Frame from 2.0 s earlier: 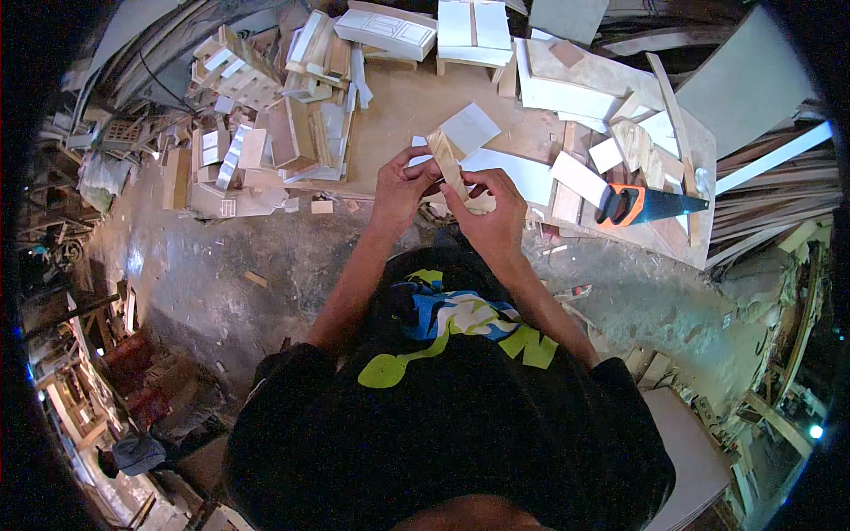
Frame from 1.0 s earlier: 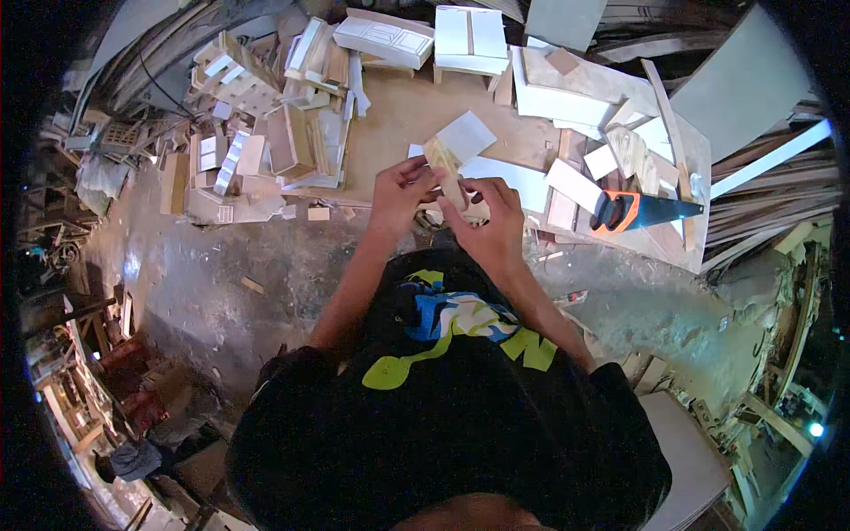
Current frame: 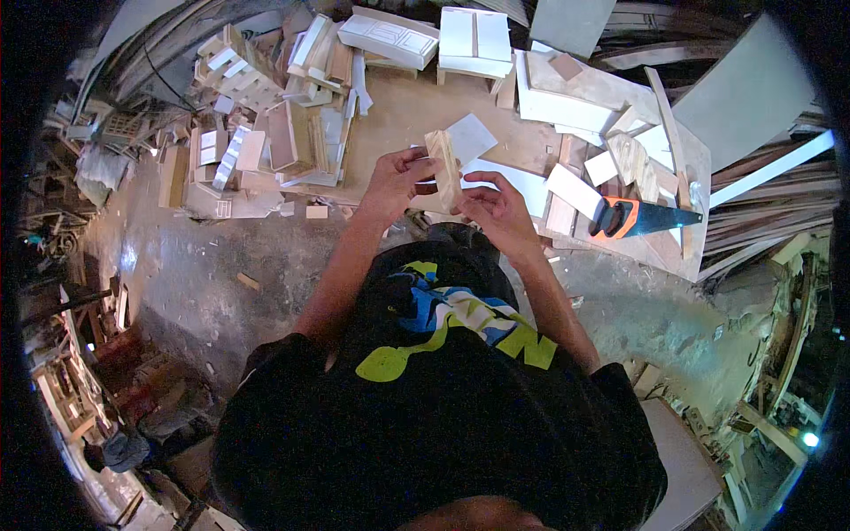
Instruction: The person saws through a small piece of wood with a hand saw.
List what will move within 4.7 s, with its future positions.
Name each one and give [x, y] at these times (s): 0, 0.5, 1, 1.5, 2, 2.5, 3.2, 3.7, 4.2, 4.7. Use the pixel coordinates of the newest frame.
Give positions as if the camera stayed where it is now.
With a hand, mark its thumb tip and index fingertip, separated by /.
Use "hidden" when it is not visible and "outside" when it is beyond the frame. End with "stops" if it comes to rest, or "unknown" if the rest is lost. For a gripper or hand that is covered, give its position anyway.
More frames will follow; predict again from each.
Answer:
small plywood block: [446, 170] [461, 172] [470, 196] [490, 191] [516, 189] [517, 197] [484, 199] [467, 198] [491, 199] [510, 207]
small plywood block: [441, 171] [458, 172] [468, 194] [485, 187] [506, 188] [508, 198] [477, 201] [458, 201] [499, 196] [522, 202]
left hand: [436, 161]/[443, 155] [455, 179]/[454, 149] [469, 200]/[470, 173] [465, 172]/[469, 166] [491, 211]/[507, 226] [504, 233]/[518, 247] [478, 205]/[478, 185] [461, 191]/[465, 181] [491, 210]/[491, 185] [508, 199]/[509, 181]
right hand: [461, 201]/[463, 181] [477, 197]/[484, 165] [489, 184]/[485, 159] [513, 164]/[500, 148] [535, 153]/[504, 141] [540, 163]/[511, 149] [493, 186]/[507, 146] [498, 177]/[496, 146] [498, 199]/[501, 165] [525, 189]/[525, 173]

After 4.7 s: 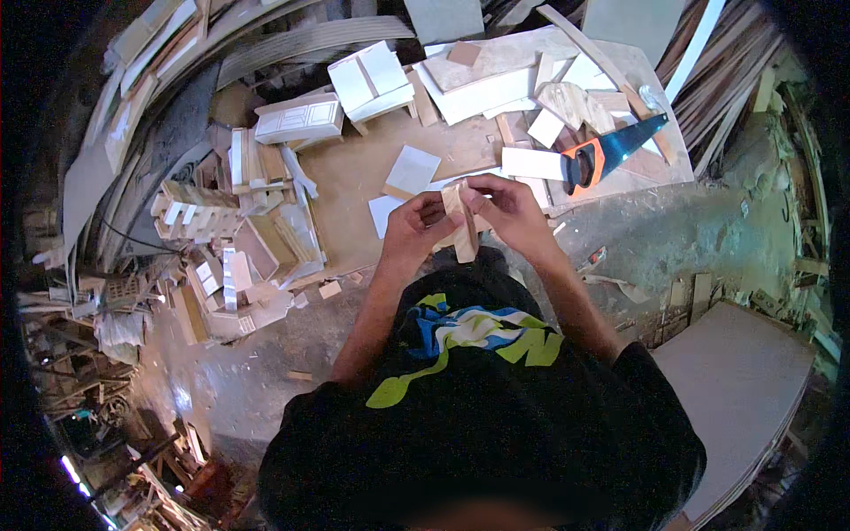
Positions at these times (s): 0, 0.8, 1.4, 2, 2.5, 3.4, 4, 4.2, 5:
hand saw with orange handle: [608, 150] [608, 150] [608, 150] [629, 157] [620, 294] [605, 216] [603, 198] stops
small plywood block: [464, 222] [528, 207] [519, 192] [564, 159] [578, 196] [583, 199] stops
small plywood block: [457, 222] [444, 175] [452, 177] hidden hidden hidden hidden hidden hidden
left hand: [458, 217]/[454, 197] [440, 190]/[430, 186] [518, 173]/[516, 181] [567, 148]/[562, 154] [586, 190]/[577, 188] [590, 194]/[597, 191] stops
right hand: [466, 201]/[461, 185] [550, 194]/[540, 191] [545, 169]/[554, 166] [607, 174]/[611, 177] [609, 289]/[607, 292] [605, 211]/[594, 217] [594, 190]/[583, 197] [598, 186]/[588, 193] [599, 188]/[591, 193]

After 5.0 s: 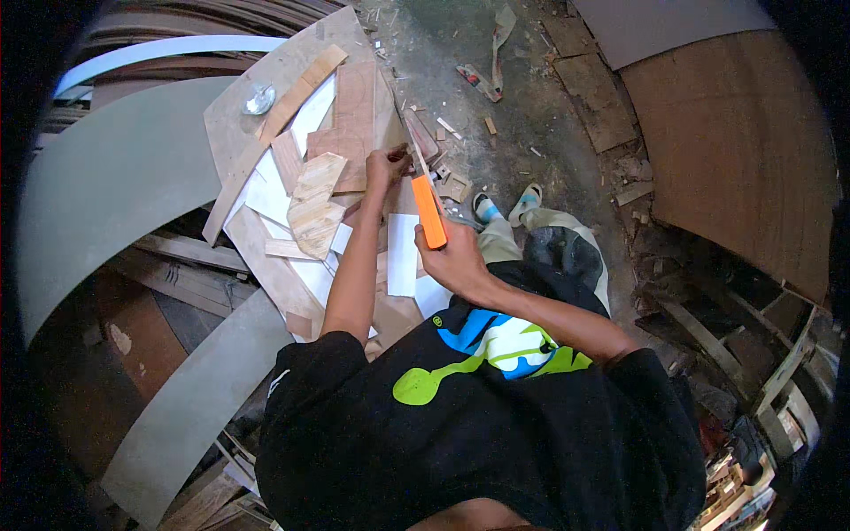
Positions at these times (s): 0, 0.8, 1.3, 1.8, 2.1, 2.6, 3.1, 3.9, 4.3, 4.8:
hand saw with orange handle: [421, 179] [420, 182] [431, 188] [440, 171] [425, 175] [420, 175] [420, 168] [422, 168] [460, 172] [571, 168]
left hand: [407, 157]/[402, 146] [405, 159]/[402, 152] [405, 162]/[403, 153] [414, 158]/[410, 148] [411, 159]/[407, 152] [412, 157]/[407, 152] [412, 156]/[408, 151] [413, 153]/[410, 152] [413, 159]/[408, 157] [426, 164]/[416, 155]
right hand: [418, 231]/[426, 235] [426, 248]/[429, 247] [434, 236]/[442, 240] [440, 219]/[448, 228] [427, 224]/[436, 232] [423, 226]/[432, 233] [422, 218]/[432, 227] [421, 215]/[433, 224] [467, 212]/[473, 222] [569, 173]/[572, 189]

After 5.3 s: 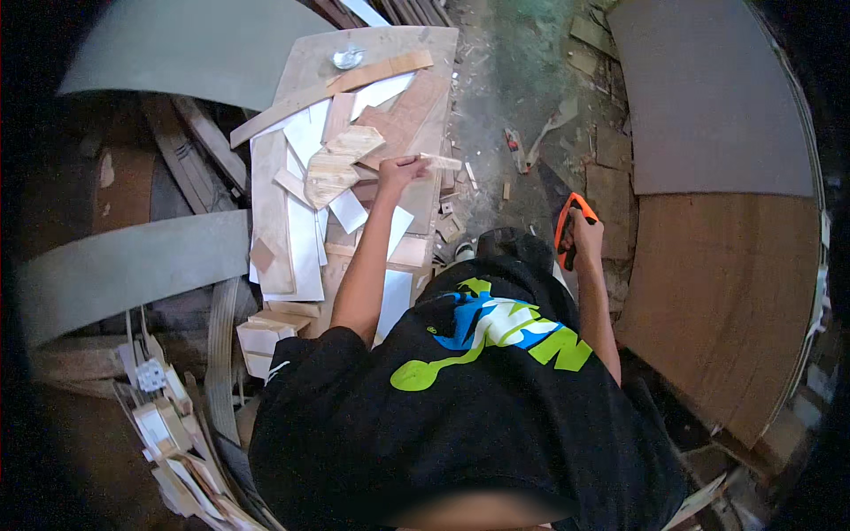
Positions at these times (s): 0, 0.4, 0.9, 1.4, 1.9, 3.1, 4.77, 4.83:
hand saw with orange handle: [570, 215] [579, 212] [579, 205] [579, 199] [578, 201] [573, 143] [580, 163] [573, 163]
small plywood block: [440, 162] [438, 118] [448, 135] [469, 138] [473, 137] [567, 121] [531, 188] [528, 199]
left hand: [427, 161]/[423, 163] [405, 120]/[411, 123] [437, 111]/[448, 105] [452, 121]/[460, 116] [453, 124]/[466, 118] [565, 161]/[571, 149] [518, 208]/[512, 204] [520, 218]/[515, 214]
right hand: [573, 208]/[569, 220] [575, 200]/[578, 208] [579, 213]/[586, 217] [574, 207]/[583, 208] [569, 211]/[570, 210] [575, 149]/[574, 154] [555, 171]/[570, 177] [550, 172]/[565, 178]

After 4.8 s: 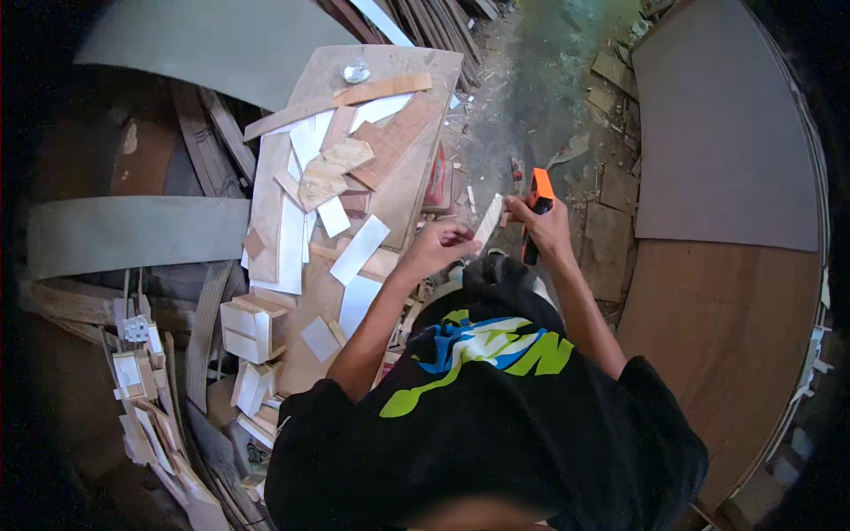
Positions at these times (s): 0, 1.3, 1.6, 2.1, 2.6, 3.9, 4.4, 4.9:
hand saw with orange handle: [538, 192] [537, 256] [542, 258] [538, 256] [501, 214] [435, 171] [433, 174] [414, 198]
small plywood block: [487, 224] [414, 208] [411, 177] [406, 186] [418, 188] [417, 189] [416, 186] [382, 167]
left hand: [476, 242]/[474, 238] [402, 196]/[403, 191] [401, 178]/[400, 177] [411, 206]/[408, 199] [422, 190]/[411, 169] [416, 183]/[414, 178] [422, 182]/[411, 172] [391, 163]/[382, 164]
right hand: [512, 200]/[528, 207] [536, 246]/[543, 251] [548, 252]/[551, 259] [543, 255]/[548, 262] [501, 234]/[504, 248] [417, 215]/[417, 229] [439, 243]/[447, 251] [448, 255]/[460, 264]

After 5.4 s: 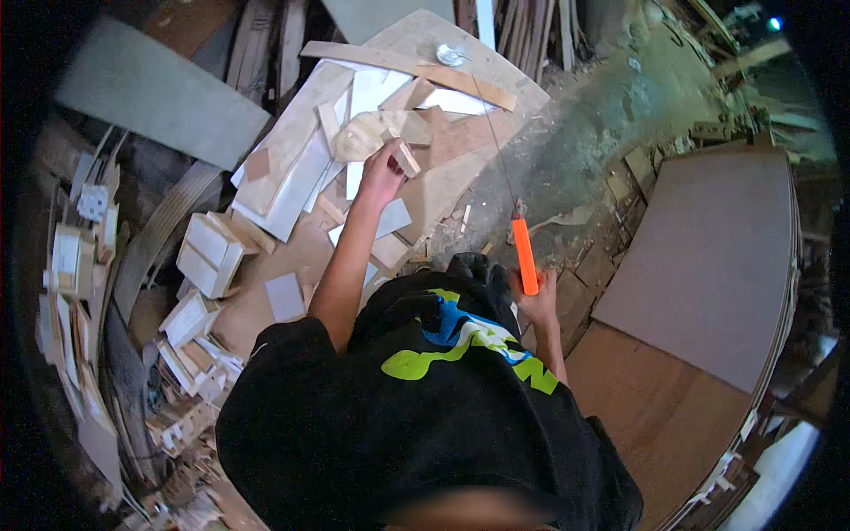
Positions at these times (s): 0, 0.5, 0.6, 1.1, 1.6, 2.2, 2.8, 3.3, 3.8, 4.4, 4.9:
hand saw with orange handle: [517, 219] [468, 161] [462, 156] [442, 154] [411, 120] [411, 113] [408, 121] stops
small plywood block: [405, 159] [382, 177] [377, 182] [395, 239] [419, 297] [307, 330] [308, 301] [303, 314] [301, 308] [336, 315] [331, 319]
small plywood block: hidden [309, 305] [309, 305] [309, 305] [309, 305] [309, 305] [309, 305] [309, 306] [269, 269] [342, 279] [341, 282]
small white square panel: [284, 296] [284, 296] [284, 296] [284, 296] [284, 296] [284, 296] [284, 296] [284, 296] [275, 293] [328, 300] [331, 306]
left hand: [394, 141]/[399, 143] [366, 178]/[361, 166] [369, 187]/[361, 175] [388, 254]/[381, 239] [408, 302]/[407, 295] [306, 330]/[305, 327] [308, 304]/[306, 309] [302, 313]/[307, 316] [300, 309]/[302, 305] [330, 319]/[333, 319] [330, 317]/[326, 321]
right hand: [510, 271]/[518, 281] [499, 209]/[503, 206] [496, 207]/[500, 203] [463, 212]/[460, 199] [415, 178]/[412, 155] [423, 164]/[419, 146] [337, 269]/[325, 266] [325, 293]/[317, 288] [277, 267]/[280, 253] [339, 273]/[348, 265] [345, 281]/[354, 266]

